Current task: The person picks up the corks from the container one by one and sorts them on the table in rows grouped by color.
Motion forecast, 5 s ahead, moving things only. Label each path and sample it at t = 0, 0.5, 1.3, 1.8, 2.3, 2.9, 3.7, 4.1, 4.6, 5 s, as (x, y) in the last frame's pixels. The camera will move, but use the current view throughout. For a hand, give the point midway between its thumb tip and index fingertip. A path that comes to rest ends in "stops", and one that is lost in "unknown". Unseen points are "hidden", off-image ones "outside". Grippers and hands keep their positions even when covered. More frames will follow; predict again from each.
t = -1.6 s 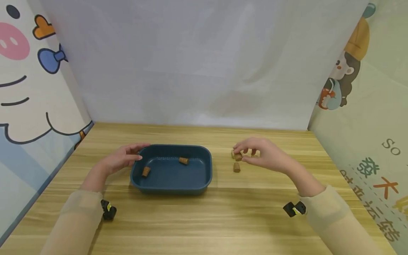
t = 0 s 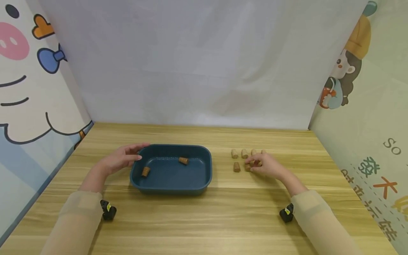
right hand: (243, 164) (243, 165) (242, 165) (244, 165) (244, 164) (235, 156) (207, 157) (194, 159) (185, 160) (183, 161)

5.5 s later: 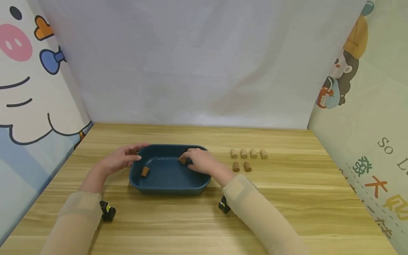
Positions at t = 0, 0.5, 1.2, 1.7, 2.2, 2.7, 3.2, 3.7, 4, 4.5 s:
dark brown cork: (182, 161) (184, 164) (186, 165) (185, 165) (188, 160) (196, 157) (208, 155) (228, 150) (241, 150) (256, 153)
right hand: (182, 161) (183, 162) (184, 163) (183, 162) (186, 158) (193, 155) (205, 153) (224, 149) (236, 150) (252, 154)

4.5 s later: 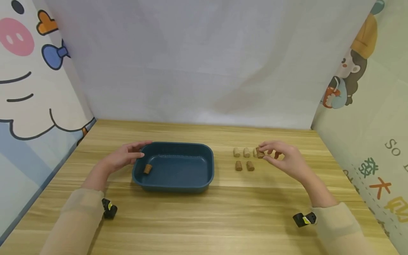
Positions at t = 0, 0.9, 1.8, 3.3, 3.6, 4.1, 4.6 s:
dark brown cork: (260, 153) (265, 160) (259, 166) stops
right hand: (256, 154) (259, 157) (254, 164) (250, 156) (243, 154) (222, 155) (196, 157)

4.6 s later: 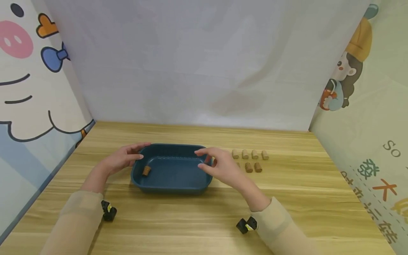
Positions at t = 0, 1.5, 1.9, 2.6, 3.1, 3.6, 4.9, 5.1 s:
dark brown cork: (147, 171) (147, 171) (147, 171) (145, 172) (146, 172) (148, 174) (154, 170) (158, 167)
right hand: (195, 158) (153, 168) (152, 170) (151, 170) (151, 170) (153, 170) (157, 168) (159, 166)

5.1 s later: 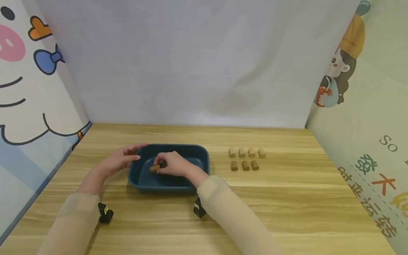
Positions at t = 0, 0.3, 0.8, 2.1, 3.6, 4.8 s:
dark brown cork: (155, 168) (160, 165) (171, 157) (218, 147) (265, 160) (265, 164)
right hand: (157, 166) (160, 163) (169, 157) (211, 148) (256, 159) (258, 164)

